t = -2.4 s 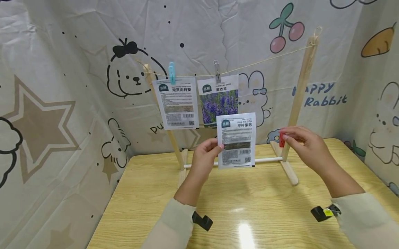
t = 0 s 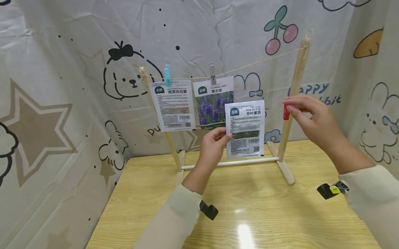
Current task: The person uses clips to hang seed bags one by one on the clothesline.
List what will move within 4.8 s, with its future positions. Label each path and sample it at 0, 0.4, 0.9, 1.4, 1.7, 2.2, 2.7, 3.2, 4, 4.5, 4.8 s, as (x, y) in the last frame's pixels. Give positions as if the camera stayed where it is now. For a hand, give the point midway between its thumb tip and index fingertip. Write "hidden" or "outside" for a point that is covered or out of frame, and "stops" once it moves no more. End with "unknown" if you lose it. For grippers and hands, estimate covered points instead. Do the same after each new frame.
white perilla seed bag: (245, 129) (246, 128) (249, 125) (251, 122) (251, 119) (254, 117) (255, 113) (257, 110) (257, 104) (259, 103) (258, 100)
red clothespin: (286, 111) (286, 106) (282, 99) (278, 90) (277, 84) (276, 75) (273, 68) (273, 61) (270, 52) (265, 51) (262, 51)
left hand: (231, 132) (232, 131) (233, 129) (235, 126) (236, 125) (238, 123) (239, 119) (240, 117) (240, 111) (241, 109) (240, 107)
right hand: (284, 106) (284, 103) (279, 96) (276, 90) (276, 84) (275, 75) (272, 66) (273, 60) (269, 50) (266, 45) (262, 46)

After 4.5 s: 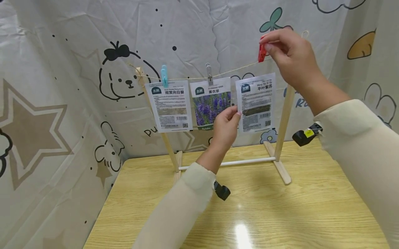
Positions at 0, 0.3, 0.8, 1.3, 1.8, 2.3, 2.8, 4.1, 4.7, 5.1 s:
red clothespin: (262, 51) (259, 52) (256, 56) (256, 62) (256, 63) (256, 64) (255, 65) stops
right hand: (262, 46) (259, 46) (256, 50) (254, 55) (254, 57) (254, 57) (253, 57) (251, 62) stops

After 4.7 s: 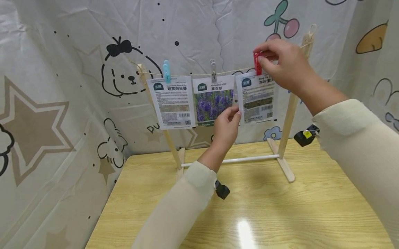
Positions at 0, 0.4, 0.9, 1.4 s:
right hand: (255, 57) (255, 56) (258, 53) (264, 52)

